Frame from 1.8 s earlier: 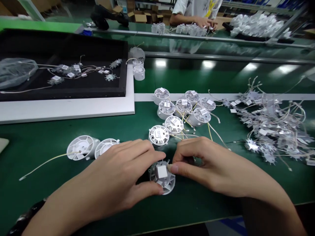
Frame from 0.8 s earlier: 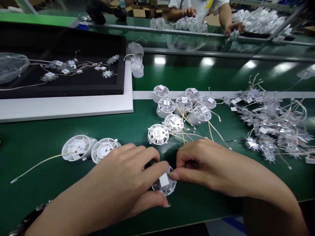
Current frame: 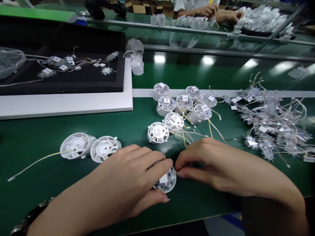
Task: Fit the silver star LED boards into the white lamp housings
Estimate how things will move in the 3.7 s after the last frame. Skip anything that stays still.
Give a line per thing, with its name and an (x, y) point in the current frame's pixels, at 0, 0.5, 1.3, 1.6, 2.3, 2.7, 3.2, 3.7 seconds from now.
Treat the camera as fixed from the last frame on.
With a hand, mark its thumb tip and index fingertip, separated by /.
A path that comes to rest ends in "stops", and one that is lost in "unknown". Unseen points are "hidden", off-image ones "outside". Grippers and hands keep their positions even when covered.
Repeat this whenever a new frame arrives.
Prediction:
white round lamp housing: (165, 180) (164, 178) (159, 171) (156, 171) (156, 169) (155, 169) (159, 165) (158, 167)
silver star LED board: (165, 178) (163, 176) (160, 170) (159, 169) (157, 168) (158, 168) (160, 164) (159, 164)
left hand: (162, 194)/(171, 169) (159, 191)/(171, 167) (161, 177)/(173, 158) (158, 175)/(169, 157) (154, 176)/(171, 160) (152, 176)/(169, 160) (153, 170)/(172, 163) (108, 131)/(115, 130)
right hand: (179, 172)/(179, 178) (178, 165)/(177, 170) (183, 159)/(183, 165) (182, 156)/(188, 165) (184, 158)/(190, 167) (187, 164)/(191, 171) (184, 166)/(185, 167) (159, 180)/(150, 151)

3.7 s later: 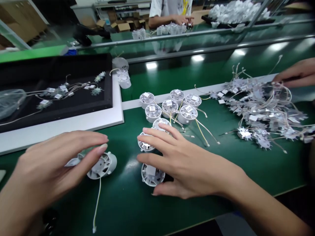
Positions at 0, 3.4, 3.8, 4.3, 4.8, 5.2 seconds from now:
white round lamp housing: (153, 174) (127, 128) stops
silver star LED board: (152, 172) (127, 126) stops
white round lamp housing: (101, 166) hidden (136, 178) stops
silver star LED board: hidden (241, 79) (138, 158) (124, 158) (134, 159) (141, 154)
right hand: (151, 188)/(141, 161) (244, 74)/(240, 65) (146, 150)/(129, 146) (143, 156)/(141, 159) (120, 185)/(139, 185) (127, 186)/(142, 182)

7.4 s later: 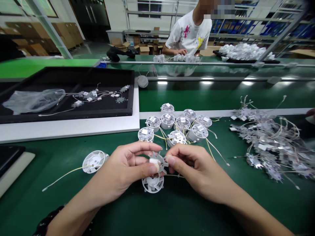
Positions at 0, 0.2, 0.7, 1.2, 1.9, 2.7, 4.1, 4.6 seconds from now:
silver star LED board: (157, 163) (157, 160) (157, 161) (155, 177) (154, 176) (157, 171) (157, 167) (158, 174)
left hand: (160, 164)/(161, 149) (160, 161)/(160, 147) (158, 170)/(167, 147) (152, 187)/(160, 168) (153, 190)/(162, 162) (159, 170)/(157, 159) (160, 159)/(160, 154) (160, 171)/(166, 167)
right hand: (163, 161)/(165, 170) (162, 170)/(160, 168) (164, 160)/(168, 172) (161, 178)/(168, 186) (163, 184)/(170, 192) (166, 171)/(164, 173) (164, 168)/(159, 175) (160, 181)/(170, 187)

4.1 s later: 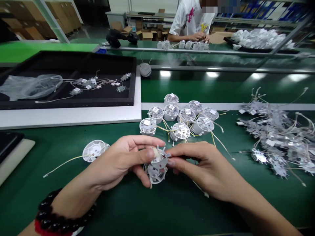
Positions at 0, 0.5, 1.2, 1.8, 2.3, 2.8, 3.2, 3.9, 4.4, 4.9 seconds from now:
silver star LED board: (159, 159) (160, 166) (159, 162) (159, 160) (159, 158) (158, 167) (160, 171) (159, 167) (160, 157) (157, 168)
left hand: (163, 151)/(163, 146) (162, 163)/(168, 159) (162, 156)/(166, 153) (163, 160)/(160, 149) (164, 157)/(163, 149) (165, 164)/(162, 158) (164, 167)/(161, 162) (165, 162)/(161, 155) (162, 162)/(160, 144) (152, 177)/(161, 157)
right hand: (167, 160)/(160, 167) (162, 173)/(172, 180) (162, 172)/(167, 173) (160, 173)/(163, 172) (161, 165)/(167, 171) (161, 176)/(171, 180) (165, 180)/(174, 183) (160, 181)/(162, 179) (162, 168)/(167, 170) (160, 170)/(171, 177)

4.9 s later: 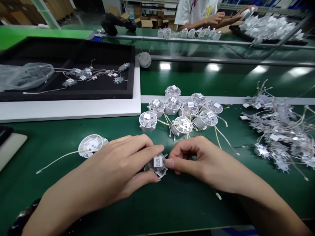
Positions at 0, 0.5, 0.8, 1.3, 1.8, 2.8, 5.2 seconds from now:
white round lamp housing: (156, 169) (156, 168) (155, 168) (156, 167) (156, 167) (158, 135) (158, 135)
silver star LED board: (158, 163) (156, 165) (156, 165) (156, 166) (156, 165) (157, 136) (157, 136)
left hand: (153, 173)/(163, 152) (153, 179)/(160, 159) (151, 177)/(162, 160) (151, 179)/(162, 160) (154, 179)/(164, 160) (121, 128)/(125, 121) unknown
right hand: (162, 166)/(173, 173) (160, 163)/(172, 172) (161, 164)/(173, 173) (160, 163)/(172, 174) (168, 162)/(169, 169) (162, 172)/(162, 157) (268, 115)/(255, 107)

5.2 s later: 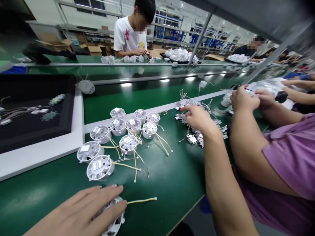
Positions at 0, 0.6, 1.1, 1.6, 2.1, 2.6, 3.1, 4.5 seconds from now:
silver star LED board: hidden hidden (114, 160) (84, 191) (86, 189) (83, 190) (84, 187) (91, 194)
right hand: (187, 115)/(180, 111) (184, 112)/(182, 113) (126, 147)/(124, 153) (104, 184)/(92, 191) (102, 185)/(92, 194) (98, 202)/(73, 179) (93, 202)/(75, 180) (96, 201)/(106, 200)

